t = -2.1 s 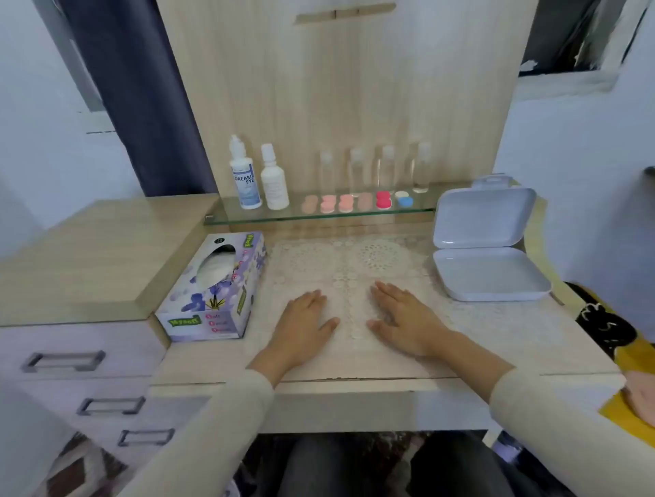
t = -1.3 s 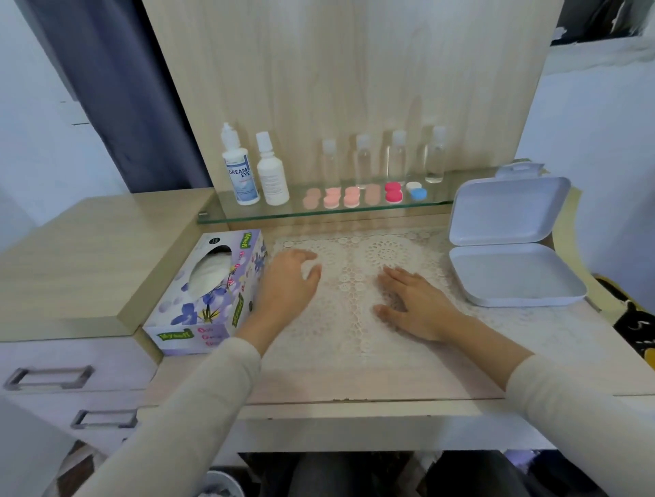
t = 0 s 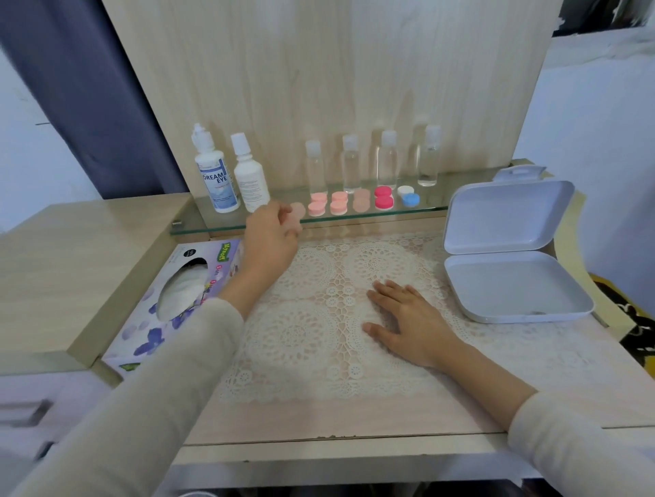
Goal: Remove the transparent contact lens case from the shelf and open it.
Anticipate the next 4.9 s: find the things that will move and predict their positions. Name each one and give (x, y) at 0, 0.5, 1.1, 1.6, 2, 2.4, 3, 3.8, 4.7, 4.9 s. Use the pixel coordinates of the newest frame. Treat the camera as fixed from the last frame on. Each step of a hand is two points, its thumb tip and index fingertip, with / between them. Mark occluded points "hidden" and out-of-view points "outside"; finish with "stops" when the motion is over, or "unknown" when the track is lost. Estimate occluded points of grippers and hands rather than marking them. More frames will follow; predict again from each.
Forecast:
transparent contact lens case: (295, 217) (345, 334) (350, 341) (348, 340) (347, 341) (348, 339) (348, 340) stops
pale pink lens case cap: (292, 222) (334, 334) (340, 338) (336, 338) (336, 340) (336, 338) (337, 339) hidden hidden hidden
pale pink lens case cap: (297, 210) (356, 330) (361, 337) (360, 336) (358, 337) (359, 336) (359, 336) (359, 337) stops
left hand: (290, 223)/(287, 207) (332, 338)/(346, 316) (337, 339)/(347, 317) (357, 345)/(337, 317) (347, 343)/(350, 316) (339, 347)/(343, 321) (344, 342)/(349, 316) (349, 342)/(340, 321) (350, 344)/(343, 327) (350, 344)/(343, 326)
right hand: (362, 322)/(364, 284) (374, 305)/(368, 311) (357, 339)/(354, 324) (351, 343)/(353, 327) (355, 340)/(352, 324) (354, 339)/(353, 324) (354, 343)/(353, 328) (353, 344)/(353, 327) (355, 340)/(346, 334) (354, 341)/(358, 332)

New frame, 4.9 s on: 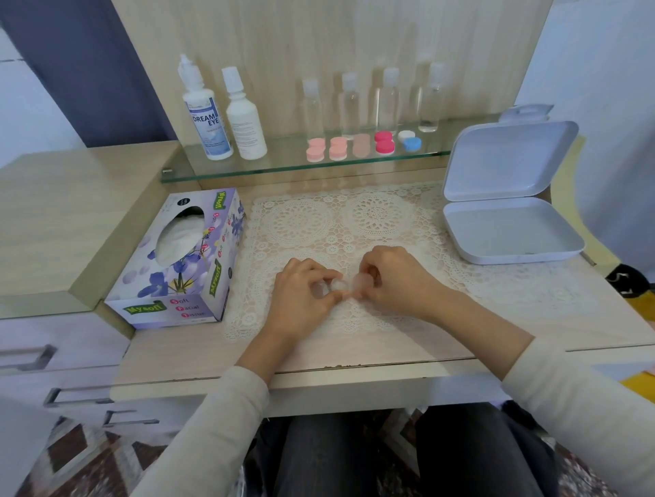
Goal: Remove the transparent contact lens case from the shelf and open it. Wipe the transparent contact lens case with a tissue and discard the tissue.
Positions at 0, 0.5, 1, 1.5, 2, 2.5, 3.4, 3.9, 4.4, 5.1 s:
transparent contact lens case: (350, 286) (349, 286) (349, 284) (349, 284) (350, 283) (353, 283) (537, 223) hidden hidden (392, 259)
pale pink lens case cap: (362, 283) (362, 282) (379, 270) (388, 289) hidden hidden hidden hidden hidden (385, 291)
left hand: (352, 285)/(345, 270) (352, 285)/(342, 269) (350, 286)/(343, 269) (349, 288)/(342, 270) (349, 288)/(341, 269) (349, 289)/(340, 266) (420, 282)/(402, 253) (415, 280)/(403, 251) (417, 278)/(403, 251) (353, 271)/(344, 252)
right hand: (356, 283)/(360, 276) (359, 275)/(350, 267) (369, 269)/(365, 256) (374, 287)/(374, 270) (356, 288)/(357, 266) (357, 287)/(360, 271) (525, 225)/(530, 206) (540, 235)/(515, 217) (537, 233)/(511, 216) (397, 263)/(398, 246)

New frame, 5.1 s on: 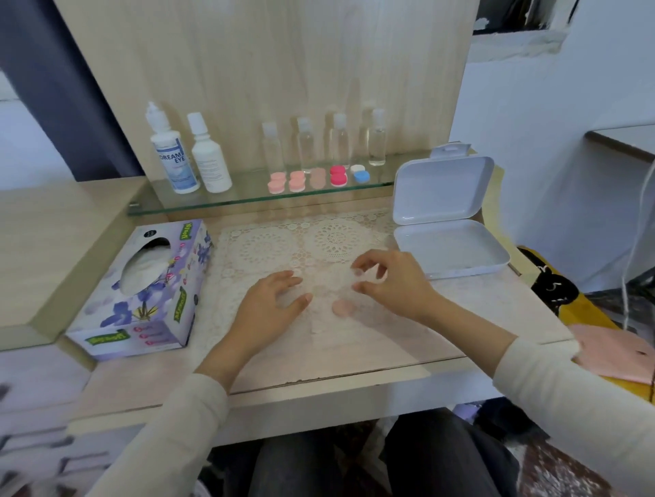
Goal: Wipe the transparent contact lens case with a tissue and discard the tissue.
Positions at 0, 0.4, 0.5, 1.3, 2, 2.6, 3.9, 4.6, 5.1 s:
transparent contact lens case: (348, 279) (312, 304) (311, 303) (312, 308) (312, 308) (312, 308) hidden (313, 304) (321, 306)
white tissue: (144, 267) (144, 267) (144, 267) (144, 267) (146, 263) (189, 250) (256, 295) (266, 314) (290, 310)
left hand: (311, 292)/(304, 275) (300, 321)/(277, 285) (298, 318)/(278, 285) (150, 276)/(156, 264) (142, 261)/(147, 266) (201, 233)/(201, 231) (272, 287)/(269, 276) (264, 302)/(276, 290) (282, 302)/(292, 299)
right hand: (351, 282)/(351, 267) (316, 308)/(316, 290) (310, 304)/(315, 289) (291, 279)/(271, 265) (286, 280)/(272, 266) (265, 249)/(261, 231) (289, 286)/(258, 283) (307, 309)/(302, 286) (324, 313)/(318, 298)

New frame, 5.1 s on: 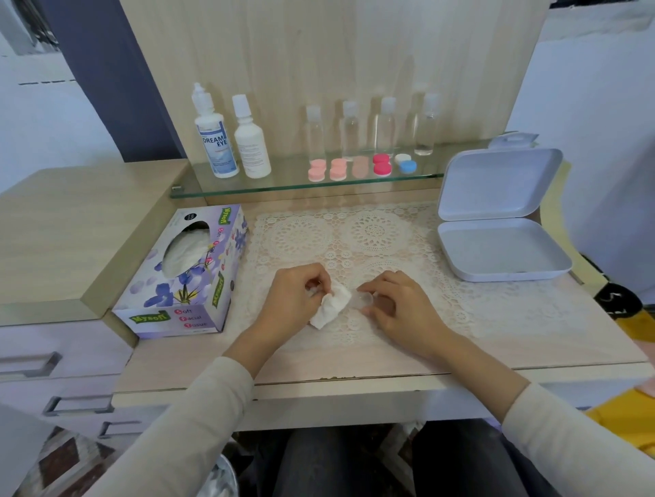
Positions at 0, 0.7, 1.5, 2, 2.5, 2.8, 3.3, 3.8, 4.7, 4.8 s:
white tissue: (331, 304) (337, 301) (337, 302) (338, 303) (337, 305) (336, 306) (343, 314) (349, 309) (411, 288) (409, 286)
left hand: (319, 294)/(331, 292) (346, 311)/(347, 299) (335, 305)/(342, 303) (334, 304)/(339, 305) (335, 303)/(339, 304) (327, 307)/(335, 303) (341, 307)/(345, 301) (347, 298)/(352, 295) (349, 305)/(346, 291) (360, 317)/(358, 301)
right hand: (362, 309)/(356, 292) (361, 309)/(361, 290) (363, 312)/(360, 295) (361, 312)/(360, 296) (361, 313)/(360, 295) (360, 313)/(358, 296) (364, 306)/(360, 288) (358, 301)/(356, 284) (396, 285)/(405, 283) (400, 285)/(401, 279)

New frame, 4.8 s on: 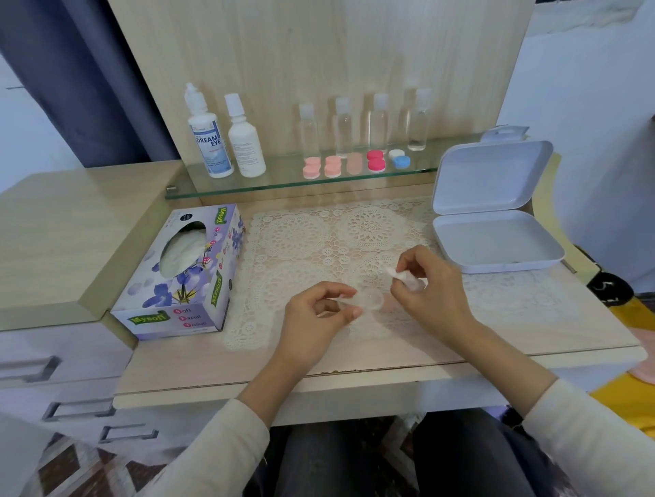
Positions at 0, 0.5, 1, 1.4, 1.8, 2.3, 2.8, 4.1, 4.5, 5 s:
transparent contact lens case: (364, 300) (351, 298) (350, 298) (346, 300) (347, 300) (345, 300) (347, 304) (347, 299) (352, 287) (353, 287)
white tissue: (406, 279) (385, 290) (386, 288) (364, 291) (369, 297) (357, 295) (368, 306) (368, 295) (385, 273) (348, 283)
left hand: (359, 311)/(356, 295) (352, 309)/(348, 283) (354, 312)/(347, 286) (349, 306)/(343, 286) (349, 310)/(345, 288) (350, 309)/(344, 287) (349, 311)/(346, 289) (347, 306)/(342, 285) (346, 291)/(345, 285) (355, 299)/(348, 275)
right hand: (397, 278)/(398, 272) (380, 287)/(379, 288) (379, 277)/(376, 270) (356, 305)/(361, 291) (362, 306)/(364, 299) (358, 309)/(360, 293) (362, 315)/(363, 302) (376, 289)/(366, 288) (392, 275)/(367, 269) (362, 285)/(361, 288)

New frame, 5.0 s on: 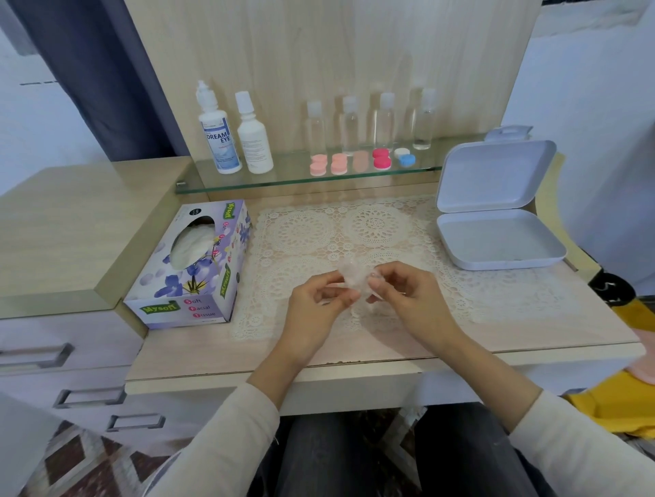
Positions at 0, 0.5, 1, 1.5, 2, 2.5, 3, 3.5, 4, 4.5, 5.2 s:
white tissue: (353, 277) (337, 284) (345, 301) (343, 308) (341, 307) (343, 308) (352, 290) (378, 291) (376, 287) (373, 293) (391, 292)
left hand: (360, 293)/(354, 269) (334, 275)/(332, 269) (352, 288)/(346, 271) (353, 297)/(349, 278) (349, 291)/(350, 280) (352, 291)/(352, 272) (352, 269)/(351, 252) (351, 282)/(351, 262) (348, 284)/(351, 273) (351, 285)/(355, 275) (354, 278)/(356, 269)
right hand: (367, 279)/(366, 282) (377, 275)/(371, 273) (372, 279)/(365, 280) (369, 281)/(361, 281) (367, 280)/(360, 277) (368, 279)/(361, 277) (350, 290)/(361, 286) (367, 281)/(380, 281) (368, 280)/(364, 272) (362, 286)/(367, 274) (377, 286)/(373, 267)

